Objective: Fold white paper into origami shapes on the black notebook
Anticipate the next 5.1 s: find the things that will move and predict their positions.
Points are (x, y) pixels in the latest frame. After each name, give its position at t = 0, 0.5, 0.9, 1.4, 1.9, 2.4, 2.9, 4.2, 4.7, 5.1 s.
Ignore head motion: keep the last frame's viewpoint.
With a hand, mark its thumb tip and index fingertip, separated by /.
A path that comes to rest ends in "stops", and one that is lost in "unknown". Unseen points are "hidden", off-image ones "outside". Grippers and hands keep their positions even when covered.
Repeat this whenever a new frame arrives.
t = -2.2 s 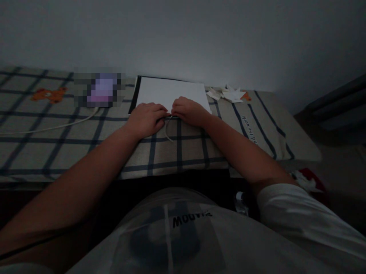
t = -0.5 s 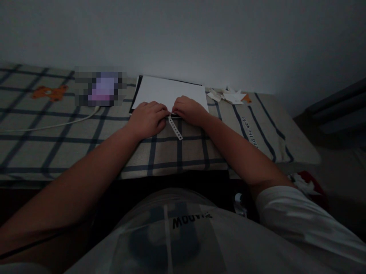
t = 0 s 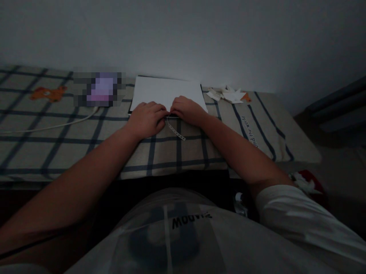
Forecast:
perforated paper strip: (173, 129) (173, 129) (168, 131) (167, 130) (165, 130) (167, 129) (169, 130) (170, 134) stops

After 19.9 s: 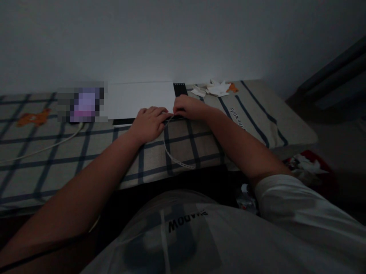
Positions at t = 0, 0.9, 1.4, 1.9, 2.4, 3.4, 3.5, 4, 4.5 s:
white paper sheet: (138, 100) (138, 100) (137, 100) (137, 101) (146, 102) (150, 102) stops
perforated paper strip: (166, 150) (166, 149) (174, 145) (173, 148) (176, 146) (181, 143) (182, 143) (181, 138) (172, 107)
left hand: (163, 124)/(173, 115) (165, 123)/(175, 115) (166, 122)/(174, 114) (153, 118)/(149, 107) (161, 119)/(160, 109) (167, 116)/(169, 105) (163, 122)/(172, 106) (172, 132)/(173, 133) (164, 118)/(164, 124)
right hand: (176, 113)/(175, 117) (180, 115)/(180, 118) (177, 109)/(174, 111) (177, 111)/(175, 113) (178, 110)/(178, 114) (176, 98)/(176, 100) (176, 99)/(175, 100) (176, 102)/(174, 103) (179, 104)/(174, 104)

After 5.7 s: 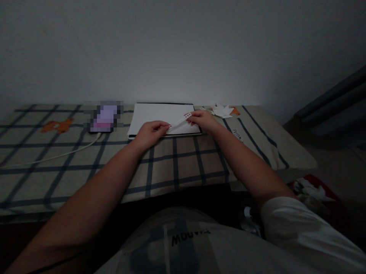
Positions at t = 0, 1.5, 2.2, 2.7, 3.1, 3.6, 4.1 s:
perforated paper strip: (180, 123) (172, 135) (170, 134) (171, 134) (173, 131) (178, 127) (179, 127)
left hand: (170, 127)/(171, 129) (178, 132)/(175, 135) (175, 130)/(174, 135) (177, 130)/(175, 135) (178, 131)/(175, 137) (175, 132)/(173, 137) (175, 132)/(173, 134)
right hand: (185, 119)/(183, 118) (176, 129)/(174, 128) (176, 123)/(179, 127) (176, 126)/(178, 127) (176, 122)/(180, 125) (182, 115)/(187, 117) (183, 114)/(188, 116)

